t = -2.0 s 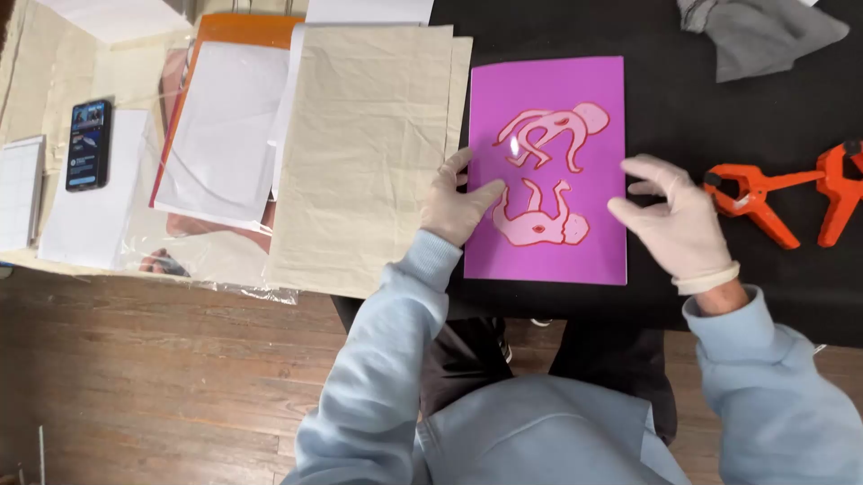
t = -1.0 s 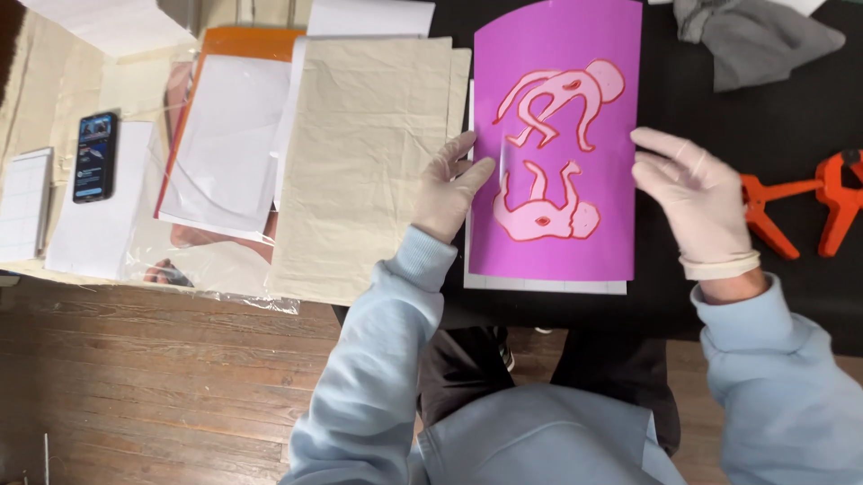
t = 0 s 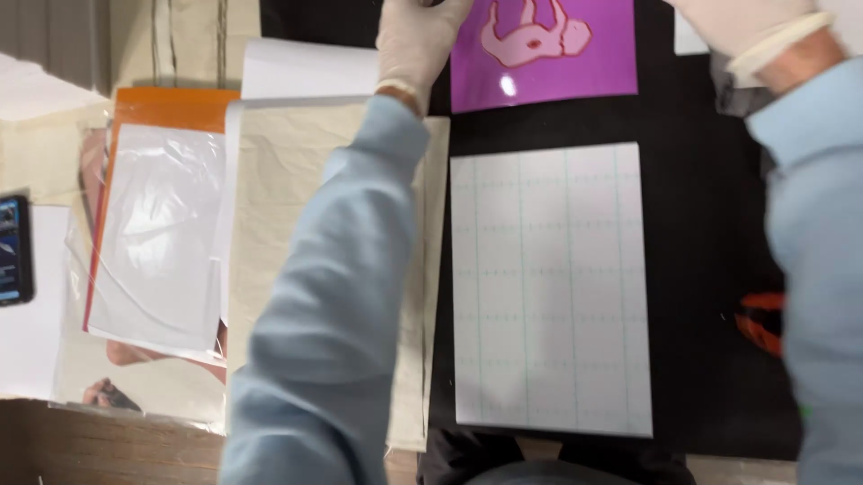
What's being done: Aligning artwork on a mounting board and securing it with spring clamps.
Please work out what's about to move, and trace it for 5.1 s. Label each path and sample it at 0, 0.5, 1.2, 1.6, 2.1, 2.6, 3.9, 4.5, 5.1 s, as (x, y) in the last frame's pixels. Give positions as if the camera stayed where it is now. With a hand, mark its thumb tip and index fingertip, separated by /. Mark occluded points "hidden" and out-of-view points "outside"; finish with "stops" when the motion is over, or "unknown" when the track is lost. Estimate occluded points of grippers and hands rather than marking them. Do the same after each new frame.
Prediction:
white mounting board with green grid backing: (550, 286) (550, 286) (539, 301) (546, 309) (547, 323) (547, 325) (548, 330) stops
left hand: outside/(459, 18) (526, 425)/(530, 378) (541, 409)/(543, 355) (527, 422)/(508, 378) (571, 434)/(555, 365) (574, 428)/(557, 365) (568, 432)/(556, 367) (568, 428)/(558, 367) (573, 433)/(558, 367)
right hand: (668, 2)/outside (654, 408)/(649, 389) (628, 431)/(624, 385) (607, 433)/(633, 370) (614, 438)/(611, 397) (614, 426)/(611, 395) (626, 435)/(614, 402) (622, 431)/(621, 426) (619, 420)/(621, 419)

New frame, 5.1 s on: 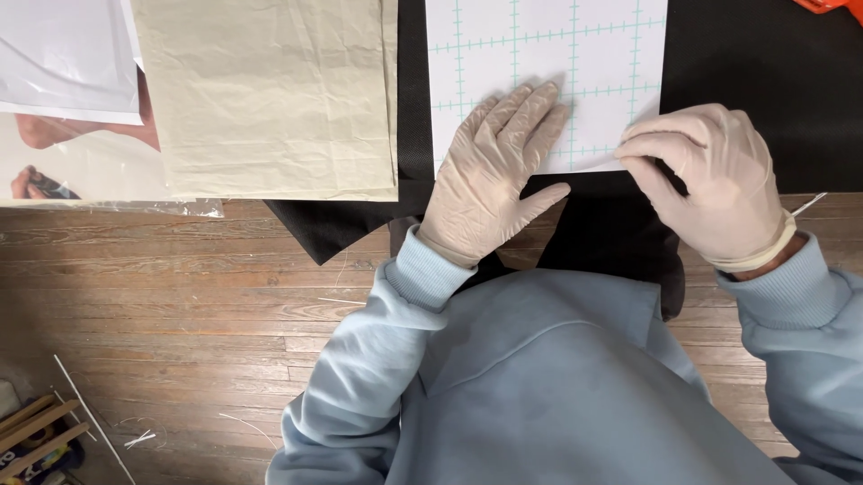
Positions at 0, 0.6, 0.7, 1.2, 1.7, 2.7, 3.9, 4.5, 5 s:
left hand: (570, 189)/(557, 101) (518, 202)/(505, 138) (528, 195)/(500, 142) (538, 174)/(500, 143) (535, 163)/(501, 139) (476, 194)/(473, 140) (492, 179)/(500, 155) (555, 233)/(538, 166) (561, 230)/(541, 154)
right hand: (624, 157)/(629, 146) (623, 156)/(629, 148) (624, 153)/(630, 147) (625, 146)/(636, 144) (626, 149)/(633, 145) (551, 164)/(560, 153) (553, 159)/(568, 147) (558, 152)/(567, 138) (558, 153)/(564, 138)

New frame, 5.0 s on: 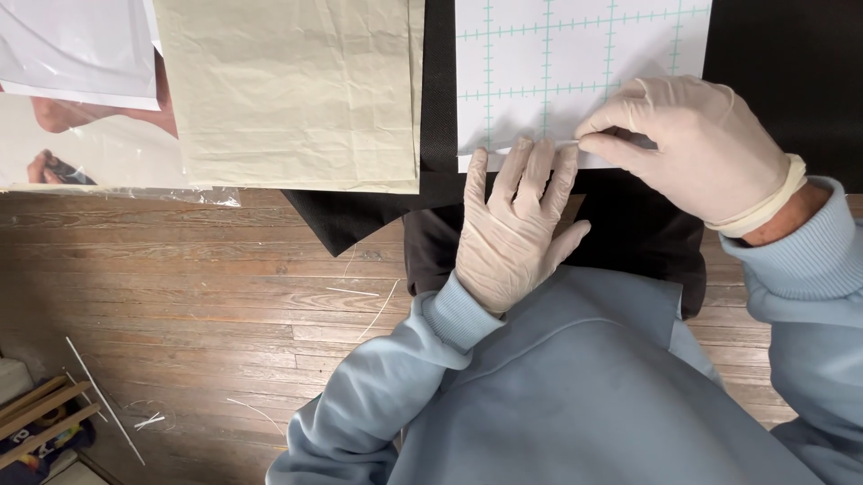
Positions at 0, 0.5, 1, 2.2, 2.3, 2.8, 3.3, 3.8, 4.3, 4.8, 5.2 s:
left hand: (585, 226)/(571, 146) (588, 226)/(574, 144) (572, 213)/(576, 143) (580, 217)/(574, 140) (580, 217)/(574, 139) (580, 216)/(574, 138) (582, 218)/(573, 139) (582, 220)/(572, 141) (580, 221)/(563, 138) (574, 224)/(544, 141) (529, 193)/(560, 140)
right hand: (588, 145)/(594, 130) (621, 209)/(599, 189) (590, 228)/(600, 154) (584, 224)/(603, 146) (585, 226)/(604, 145) (582, 236)/(613, 152) (588, 238)/(630, 152) (596, 244)/(640, 149) (596, 238)/(641, 152) (599, 238)/(643, 151) (592, 219)/(602, 149)

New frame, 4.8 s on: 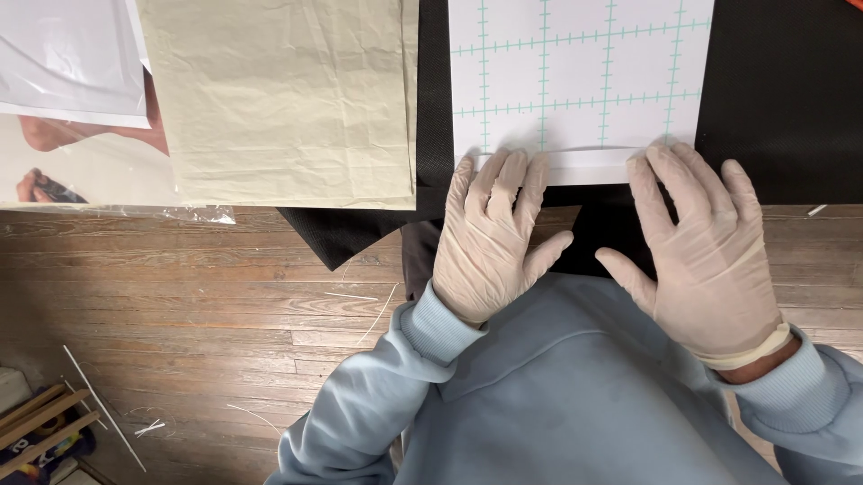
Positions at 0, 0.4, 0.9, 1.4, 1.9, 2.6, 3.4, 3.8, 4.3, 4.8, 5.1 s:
left hand: (570, 238)/(538, 155) (524, 206)/(555, 155) (523, 195)/(562, 151) (513, 181)/(559, 146) (516, 185)/(557, 149) (516, 186)/(556, 148) (518, 188)/(546, 148) (505, 181)/(517, 144) (505, 181)/(501, 130) (507, 196)/(490, 117) (503, 196)/(489, 110)
right hand: (595, 252)/(639, 165) (589, 233)/(598, 163) (601, 223)/(604, 159) (648, 178)/(622, 155) (657, 178)/(653, 153) (670, 177)/(679, 147) (578, 207)/(572, 163) (572, 200)/(554, 164) (542, 197)/(518, 160) (530, 199)/(502, 172) (529, 197)/(483, 166)

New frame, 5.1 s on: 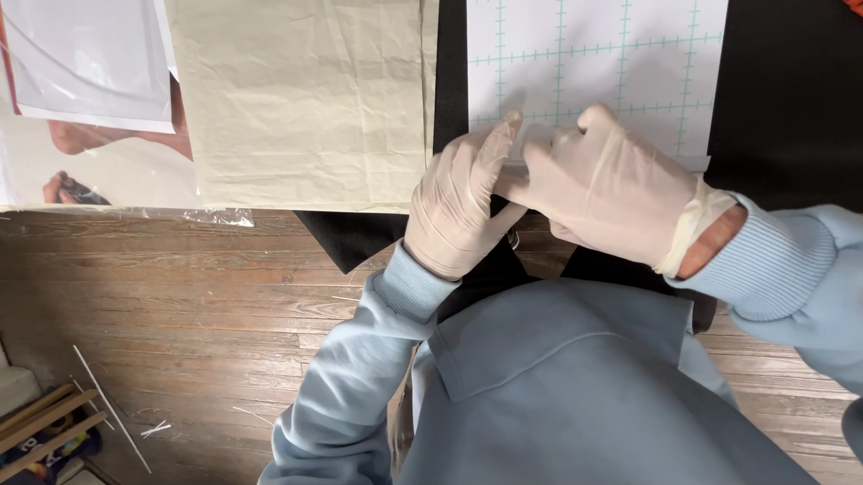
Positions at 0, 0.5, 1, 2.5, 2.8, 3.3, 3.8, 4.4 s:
white mounting board with green grid backing: (591, 81) (593, 79) (593, 78) (594, 60) (595, 55) (588, 82) stops
left hand: (521, 199)/(512, 114) (523, 194)/(512, 119) (527, 191)/(510, 134) (530, 191)/(501, 171) stops
right hand: (547, 200)/(502, 169) (544, 202)/(507, 173) (564, 203)/(538, 168) (526, 174)/(545, 139) (532, 177)/(561, 150) (596, 176)/(626, 143) (669, 175)/(680, 150) (716, 177)/(706, 163)

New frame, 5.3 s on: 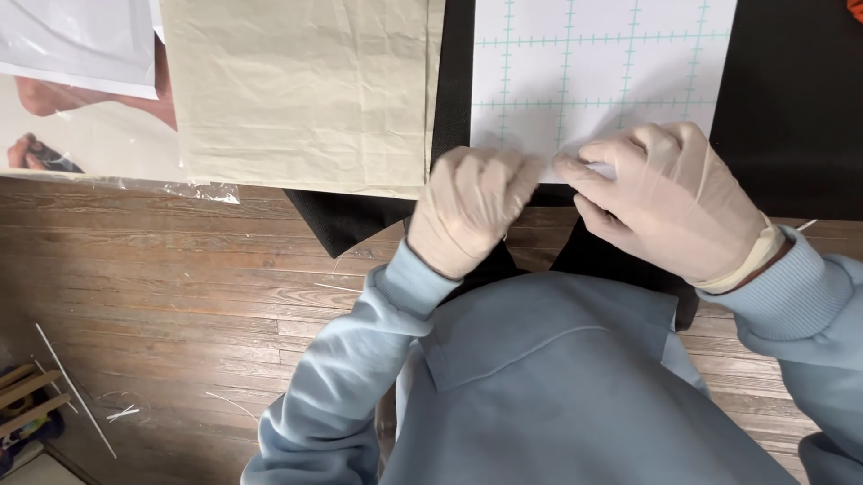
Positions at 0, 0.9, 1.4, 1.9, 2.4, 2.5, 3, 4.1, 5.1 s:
white mounting board with green grid backing: (597, 75) (603, 72) (606, 68) (602, 72) (607, 72) (607, 72) (608, 67) (587, 73) (559, 87)
left hand: (522, 170)/(528, 150) (513, 168)/(534, 151) (532, 177)/(554, 152) (539, 169)/(551, 153) (519, 162)/(543, 154) (518, 164)/(544, 154) (517, 167)/(543, 153) (725, 302)/(706, 302) (512, 163)/(488, 127)
right hand: (585, 196)/(566, 166) (618, 211)/(611, 159) (598, 226)/(593, 186) (605, 226)/(613, 190) (648, 230)/(668, 194) (657, 231)/(678, 193) (717, 229)/(751, 189) (763, 275)/(698, 180) (493, 179)/(485, 166)

